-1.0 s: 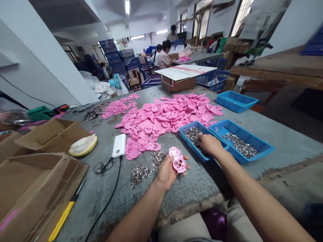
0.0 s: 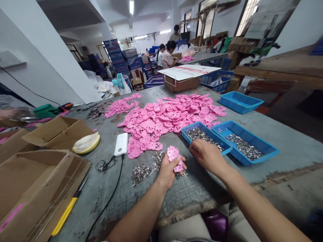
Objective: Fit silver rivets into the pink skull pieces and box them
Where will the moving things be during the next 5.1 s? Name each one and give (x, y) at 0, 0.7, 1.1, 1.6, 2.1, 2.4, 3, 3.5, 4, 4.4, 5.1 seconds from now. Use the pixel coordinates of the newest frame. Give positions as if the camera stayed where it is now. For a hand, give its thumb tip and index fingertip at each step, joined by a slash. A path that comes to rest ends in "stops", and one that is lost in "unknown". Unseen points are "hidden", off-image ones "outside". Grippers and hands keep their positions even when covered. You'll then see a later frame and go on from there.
left hand: (182, 156)/(176, 152) (185, 159)/(175, 153) (187, 163)/(178, 156) (185, 160)/(178, 153) (174, 151)/(181, 154) (172, 151)/(181, 152) (173, 151)/(179, 153) (181, 157)/(179, 152) (186, 163)/(180, 154) (187, 163)/(180, 153) (188, 165)/(181, 154)
right hand: (191, 148)/(190, 152) (184, 159)/(182, 162) (181, 161)/(186, 164) (185, 161)/(190, 164) (182, 161)/(186, 166) (181, 163)/(186, 170) (181, 162)/(186, 168) (194, 145)/(194, 143) (203, 145)/(201, 146) (204, 139)/(203, 141) (186, 164)/(186, 169)

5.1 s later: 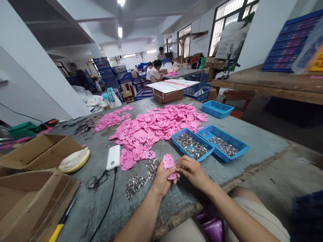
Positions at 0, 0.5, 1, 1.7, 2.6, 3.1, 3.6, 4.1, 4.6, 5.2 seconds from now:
left hand: (178, 166)/(172, 159) (177, 166)/(168, 159) (166, 159)/(166, 148) (168, 161)/(165, 148) (168, 158)/(171, 154) (168, 158)/(171, 153) (167, 158)/(171, 153) (175, 163)/(170, 157) (173, 162)/(168, 157) (174, 162)/(168, 160)
right hand: (175, 166)/(177, 172) (171, 164)/(177, 168) (175, 162)/(178, 167) (172, 160)/(175, 165) (212, 145)/(211, 146) (207, 149)/(204, 150) (205, 145)/(204, 145) (185, 148)/(189, 151) (171, 162)/(172, 166) (175, 162)/(172, 165)

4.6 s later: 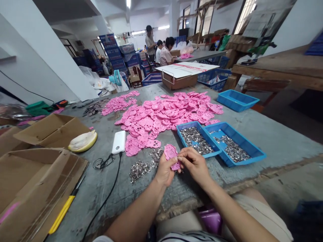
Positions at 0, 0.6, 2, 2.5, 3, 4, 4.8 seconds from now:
pink plastic skull piece: (172, 155) (171, 155) (174, 157) (173, 156) (172, 155) (173, 157) (178, 160)
left hand: (180, 156)/(175, 149) (182, 156)/(174, 152) (185, 158)/(176, 153) (184, 157)/(175, 151) (183, 156)/(174, 151) (185, 160)/(176, 153) (175, 149)/(182, 154)
right hand: (179, 156)/(179, 160) (183, 156)/(179, 159) (182, 156)/(183, 163) (182, 158)/(183, 161) (187, 151)/(190, 155) (181, 158)/(183, 161) (186, 156)/(188, 162)

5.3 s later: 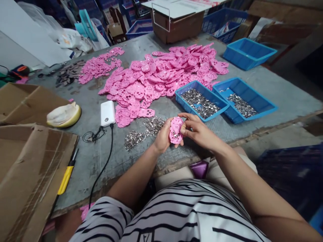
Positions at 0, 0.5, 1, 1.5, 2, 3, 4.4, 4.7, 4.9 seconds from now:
pink plastic skull piece: (176, 130) (176, 131) (177, 131) (177, 129) (174, 129) (71, 193) hidden hidden hidden
left hand: (173, 118)/(183, 118) (174, 119)/(183, 118) (175, 121)/(182, 120) (185, 135)/(181, 123) (182, 131)/(176, 121) (69, 183)/(77, 170) unknown
right hand: (179, 130)/(182, 134) (179, 131)/(181, 134) (178, 131)/(181, 134) (180, 130)/(181, 134) (193, 130)/(192, 135) (190, 137)/(188, 140) unknown

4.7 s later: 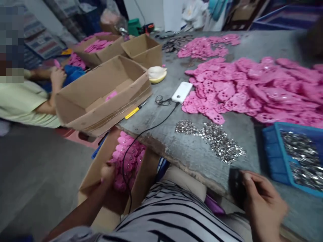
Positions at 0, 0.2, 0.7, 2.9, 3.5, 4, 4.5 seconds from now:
white power bank: (182, 92) (182, 92) (182, 92) (171, 93) (164, 97) stops
thin coiled black cord: (163, 101) (163, 101) (163, 101) (163, 101) (163, 101) (147, 103) (229, 100)
right hand: (243, 174)/(241, 176) (246, 174)/(242, 176) (254, 177)/(243, 177) (163, 94)/(175, 84) (178, 100)/(179, 96) (149, 100)/(151, 102) (239, 100)/(229, 102)

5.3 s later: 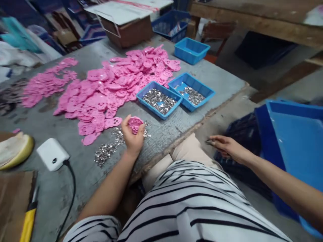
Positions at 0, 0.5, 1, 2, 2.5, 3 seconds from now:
pink plastic skull piece: (135, 124) (136, 126) (136, 126) (123, 122) (164, 134) (179, 147)
thin coiled black cord: (210, 142) (216, 156) (225, 175) (172, 118) hidden (232, 132)
left hand: (143, 126)/(130, 117) (144, 128)/(131, 118) (145, 128)/(131, 118) (129, 120)/(116, 114) (169, 133)/(163, 127) (186, 147)/(177, 144)
right hand: (207, 143)/(206, 141) (234, 206)/(242, 212) (227, 172)/(222, 166) (176, 125)/(175, 123) (222, 126)/(203, 124) (192, 124)/(192, 124)

